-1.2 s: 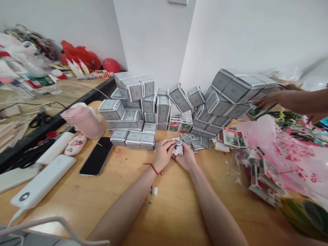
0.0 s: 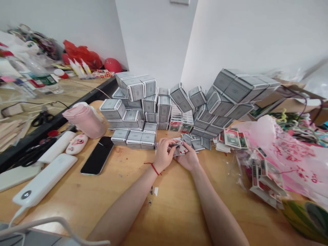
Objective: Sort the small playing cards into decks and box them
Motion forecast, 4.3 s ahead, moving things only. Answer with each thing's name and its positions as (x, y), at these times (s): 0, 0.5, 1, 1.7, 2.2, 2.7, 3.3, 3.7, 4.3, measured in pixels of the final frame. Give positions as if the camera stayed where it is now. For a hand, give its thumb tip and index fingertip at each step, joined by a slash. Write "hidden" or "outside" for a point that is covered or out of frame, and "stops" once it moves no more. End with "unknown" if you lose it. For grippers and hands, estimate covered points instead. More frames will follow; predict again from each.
left hand: (175, 147)/(176, 145) (176, 150)/(175, 151) (175, 155)/(174, 154) (175, 156)/(174, 156) (175, 156)/(174, 155) (175, 156)/(173, 156) (176, 154)/(175, 154) (174, 143)/(173, 147) (177, 146)/(172, 146)
right hand: (182, 142)/(177, 142) (184, 141)/(180, 138) (183, 142)/(181, 140) (178, 144)/(178, 141) (178, 145)/(177, 141) (177, 146)/(174, 142) (179, 144)/(182, 137) (173, 150)/(181, 137) (181, 143)/(182, 138)

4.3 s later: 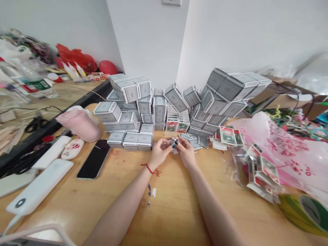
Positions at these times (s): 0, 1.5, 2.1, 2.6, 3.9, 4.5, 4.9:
left hand: (173, 146)/(169, 146) (177, 153)/(175, 140) (174, 152)/(174, 141) (171, 152)/(175, 141) (169, 146)/(169, 135) (170, 143)/(169, 140) (170, 145)/(170, 141)
right hand: (177, 143)/(178, 137) (182, 147)/(181, 136) (178, 144)/(176, 138) (176, 145)/(173, 143) (174, 146)/(172, 142) (179, 142)/(180, 138) (179, 142)/(180, 141)

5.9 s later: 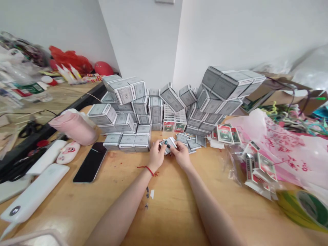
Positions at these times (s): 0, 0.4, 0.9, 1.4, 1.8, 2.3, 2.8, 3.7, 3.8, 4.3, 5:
folded grey-backed playing cards: (169, 144) (168, 145) (169, 146) (174, 140) (159, 139) (159, 139) (159, 137) (168, 143) (168, 143) (167, 143) (174, 146)
left hand: (166, 144)/(166, 143) (164, 144)/(163, 147) (165, 145)/(165, 145) (174, 160)/(178, 155) (179, 166)/(183, 165) (168, 156)/(171, 155) (164, 150)/(167, 143) (162, 150)/(163, 137) (163, 151)/(164, 137) (163, 146)/(160, 136) (171, 148)/(170, 141)
right hand: (169, 146)/(173, 148) (169, 148)/(172, 145) (169, 147)/(172, 149) (180, 140)/(177, 146) (168, 149)/(170, 137) (163, 157)/(159, 152) (185, 145)/(186, 135) (171, 150)/(172, 139) (170, 151)/(170, 139) (167, 151)/(172, 139) (178, 148)/(174, 142)

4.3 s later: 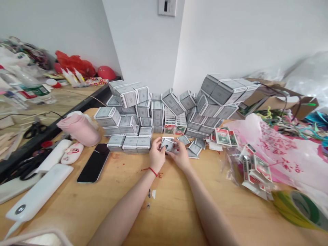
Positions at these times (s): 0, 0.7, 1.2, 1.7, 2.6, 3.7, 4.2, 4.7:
folded grey-backed playing cards: (168, 145) (175, 147) (252, 132) (250, 134) (246, 140) stops
left hand: (164, 147)/(161, 138) (172, 150)/(171, 143) (171, 148)/(172, 145) (179, 163)/(177, 169) (167, 150)/(167, 141) (165, 146)/(164, 139) (166, 145)/(165, 146) (166, 145)/(166, 148)
right hand: (168, 152)/(173, 141) (179, 149)/(175, 144) (253, 134)/(259, 127) (224, 134)/(223, 128) (174, 149)/(174, 145) (176, 144)/(176, 147) (174, 145)/(173, 145) (173, 145)/(173, 144)

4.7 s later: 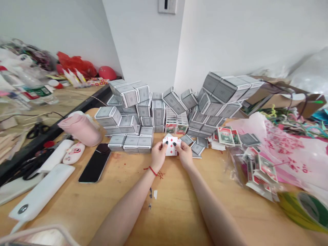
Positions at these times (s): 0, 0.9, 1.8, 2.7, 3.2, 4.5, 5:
bunch of red-suit playing cards: (171, 146) (171, 145) (176, 145) (179, 146) (179, 146) (174, 146) (174, 145)
left hand: (167, 144)/(168, 147) (167, 144)/(167, 146) (168, 148)/(170, 146) (169, 149)/(172, 148) (171, 151)/(173, 148) (166, 145)/(164, 152) (167, 144)/(166, 154)
right hand: (175, 145)/(174, 144) (174, 145)/(173, 144) (175, 147)/(176, 144) (176, 148)/(177, 146) (175, 148)/(177, 146) (170, 151)/(172, 150) (170, 151)/(171, 148)

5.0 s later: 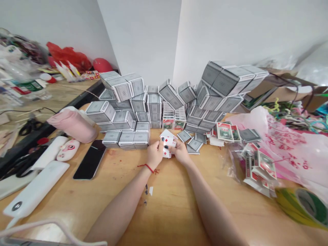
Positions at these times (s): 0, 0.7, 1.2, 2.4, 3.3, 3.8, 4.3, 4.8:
left hand: (163, 141)/(162, 151) (168, 145)/(165, 153) (163, 140)/(165, 144) (164, 144)/(163, 147) (167, 148)/(167, 150) (161, 143)/(161, 146) (159, 142)/(158, 144) (160, 141)/(161, 142)
right hand: (166, 147)/(168, 145) (172, 141)/(174, 140) (174, 140)/(175, 142) (173, 143)/(170, 142) (176, 141)/(174, 140) (172, 143)/(169, 141) (171, 143)/(168, 142) (174, 138)/(171, 142)

